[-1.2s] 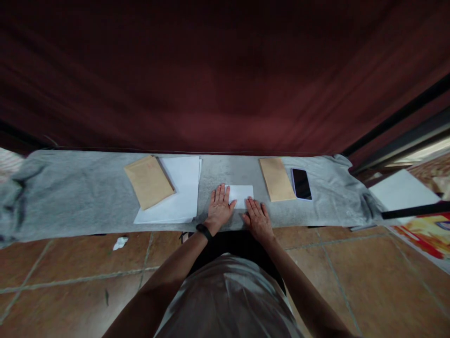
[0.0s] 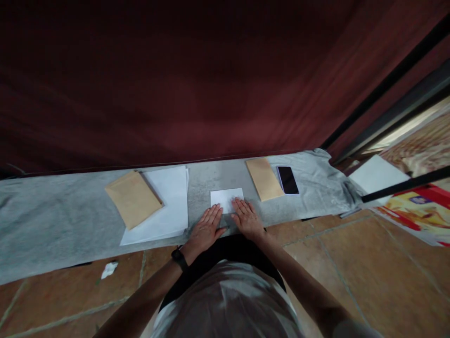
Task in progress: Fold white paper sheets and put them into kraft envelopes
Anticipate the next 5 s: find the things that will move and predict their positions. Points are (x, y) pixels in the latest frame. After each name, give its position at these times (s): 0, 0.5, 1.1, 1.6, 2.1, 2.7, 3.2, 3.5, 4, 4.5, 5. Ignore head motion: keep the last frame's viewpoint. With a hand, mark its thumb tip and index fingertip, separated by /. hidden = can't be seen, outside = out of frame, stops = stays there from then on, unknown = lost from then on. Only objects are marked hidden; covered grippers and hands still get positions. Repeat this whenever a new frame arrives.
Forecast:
left hand: (225, 229)/(223, 211) (225, 228)/(223, 210) (227, 207)/(221, 194) (219, 207)/(213, 195) (219, 209)/(215, 196) (227, 229)/(223, 210) (227, 228)/(223, 209) (225, 228)/(222, 210) (225, 227)/(221, 209) (225, 226)/(222, 209) (212, 204)/(211, 198)
right hand: (233, 216)/(232, 204) (232, 208)/(230, 197) (232, 208)/(231, 196) (232, 208)/(231, 196) (224, 210)/(221, 201) (226, 211)/(222, 200) (237, 209)/(236, 197) (238, 209)/(237, 197) (225, 200)/(220, 193) (225, 193)/(221, 191) (225, 189)/(221, 189)

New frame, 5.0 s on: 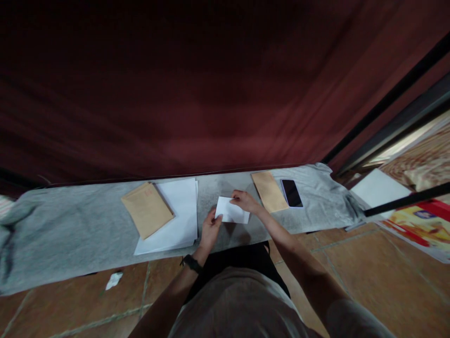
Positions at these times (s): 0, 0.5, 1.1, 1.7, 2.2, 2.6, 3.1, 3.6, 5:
folded white paper sheet: (233, 210) (224, 201) (233, 215) (233, 215) (233, 213) (234, 215) (233, 216) (235, 211) (238, 212)
left hand: (222, 215)/(220, 210) (229, 215)/(233, 210) (235, 225)/(234, 213) (234, 225)/(231, 211) (241, 221)/(240, 209) (235, 221)/(230, 209) (224, 220)/(219, 212) (230, 215)/(227, 216) (224, 215)/(226, 202)
right hand: (233, 201)/(230, 201) (235, 200)/(228, 200) (246, 210)/(244, 200) (243, 219)/(244, 207) (245, 219)/(245, 206) (245, 218)/(245, 206) (245, 218)/(245, 206) (239, 227)/(238, 210) (248, 220)/(247, 208)

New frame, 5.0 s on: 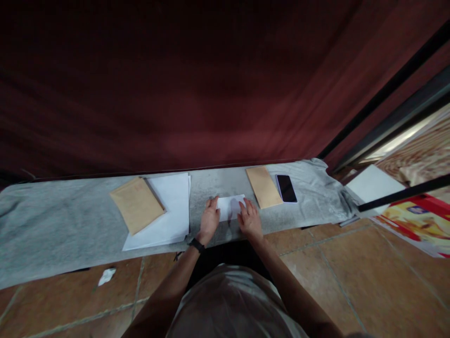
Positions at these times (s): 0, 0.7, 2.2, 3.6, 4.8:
left hand: (216, 210)/(219, 198) (232, 230)/(227, 214) (225, 217)/(220, 203) (232, 235)/(230, 217) (237, 219)/(233, 205)
right hand: (240, 215)/(240, 204) (234, 215)/(233, 205) (238, 203)/(234, 196) (240, 223)/(239, 209) (240, 232)/(238, 216)

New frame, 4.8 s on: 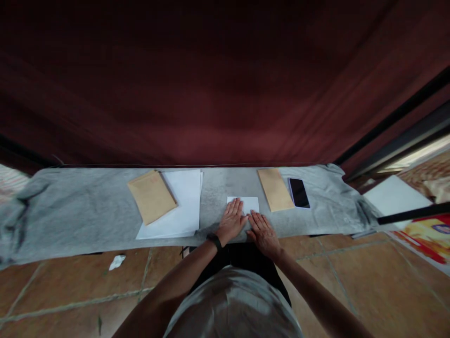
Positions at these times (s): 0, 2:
right hand: (249, 231)/(249, 216) (242, 217)/(246, 202)

